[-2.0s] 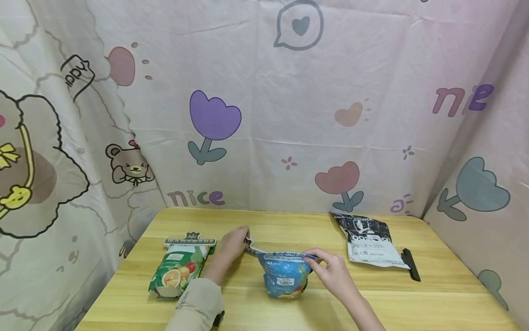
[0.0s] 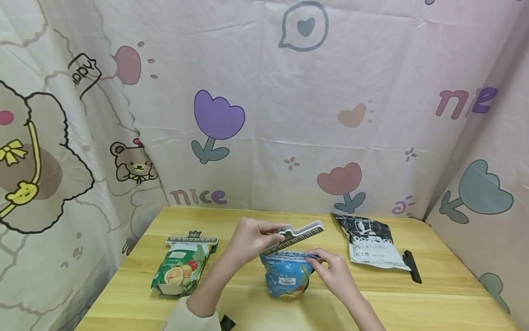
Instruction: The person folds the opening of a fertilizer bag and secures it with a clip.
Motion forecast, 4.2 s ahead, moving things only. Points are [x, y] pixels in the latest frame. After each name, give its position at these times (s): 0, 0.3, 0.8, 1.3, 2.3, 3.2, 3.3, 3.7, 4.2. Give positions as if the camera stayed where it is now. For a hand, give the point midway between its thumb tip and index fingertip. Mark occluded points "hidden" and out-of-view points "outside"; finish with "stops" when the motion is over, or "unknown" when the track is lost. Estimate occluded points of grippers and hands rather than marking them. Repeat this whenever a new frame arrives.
white piano-key bag clip: [293, 238] [296, 244] [296, 254] [295, 255] [295, 256] [293, 254] stops
left hand: [281, 235] [285, 241] [291, 251] [291, 252] [291, 253] [288, 254] [284, 253] [270, 256] [269, 257]
right hand: [301, 261] [301, 261] [304, 262] [308, 263] [318, 261] [311, 266] [311, 265] stops

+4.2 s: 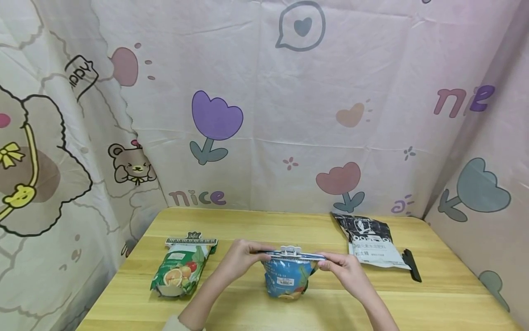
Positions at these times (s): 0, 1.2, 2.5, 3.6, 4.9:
white piano-key bag clip: [290, 255] [291, 252] [286, 227] [271, 245] [268, 244]
blue fertilizer bag: [287, 276] [286, 275] [285, 256] [270, 271] [266, 269]
left hand: [268, 257] [274, 268] [270, 262] [260, 268] [254, 270]
right hand: [312, 261] [295, 272] [290, 261] [272, 274] [272, 271]

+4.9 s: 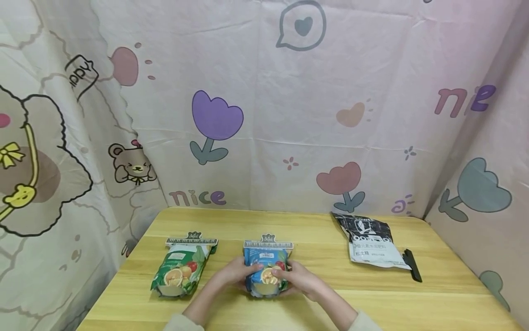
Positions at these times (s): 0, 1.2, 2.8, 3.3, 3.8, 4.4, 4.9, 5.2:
black and white fertilizer bag: [371, 240] [371, 240] hidden [368, 242] [364, 249] stops
left hand: [255, 270] [260, 272] [349, 262] [349, 265] [348, 274] [347, 272] [350, 275] [351, 276]

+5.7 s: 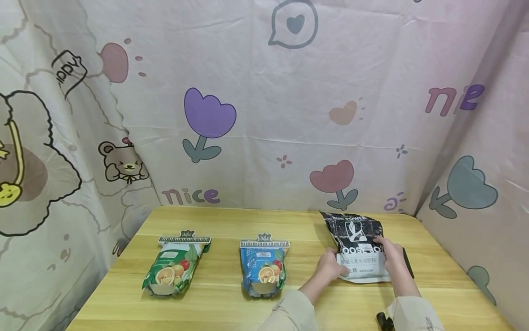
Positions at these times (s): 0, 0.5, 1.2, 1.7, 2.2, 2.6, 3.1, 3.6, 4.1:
black and white fertilizer bag: [358, 247] [356, 245] [358, 245] [359, 247] [362, 251] [362, 253] [360, 261] stops
left hand: [341, 267] [340, 259] [340, 261] [339, 259] [345, 257] [345, 257] [333, 239] [347, 245] [347, 247]

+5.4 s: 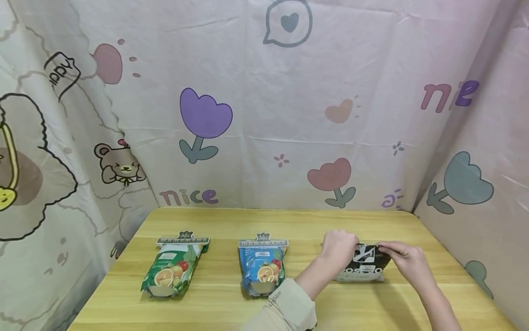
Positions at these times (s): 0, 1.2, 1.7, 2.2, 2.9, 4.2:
left hand: [356, 250] [355, 249] [352, 246] [347, 244] [342, 243] [354, 244]

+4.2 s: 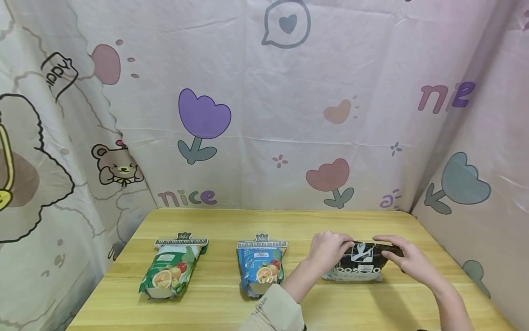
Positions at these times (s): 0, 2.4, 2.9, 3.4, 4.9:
black bag clip: hidden hidden [396, 268] hidden [399, 237]

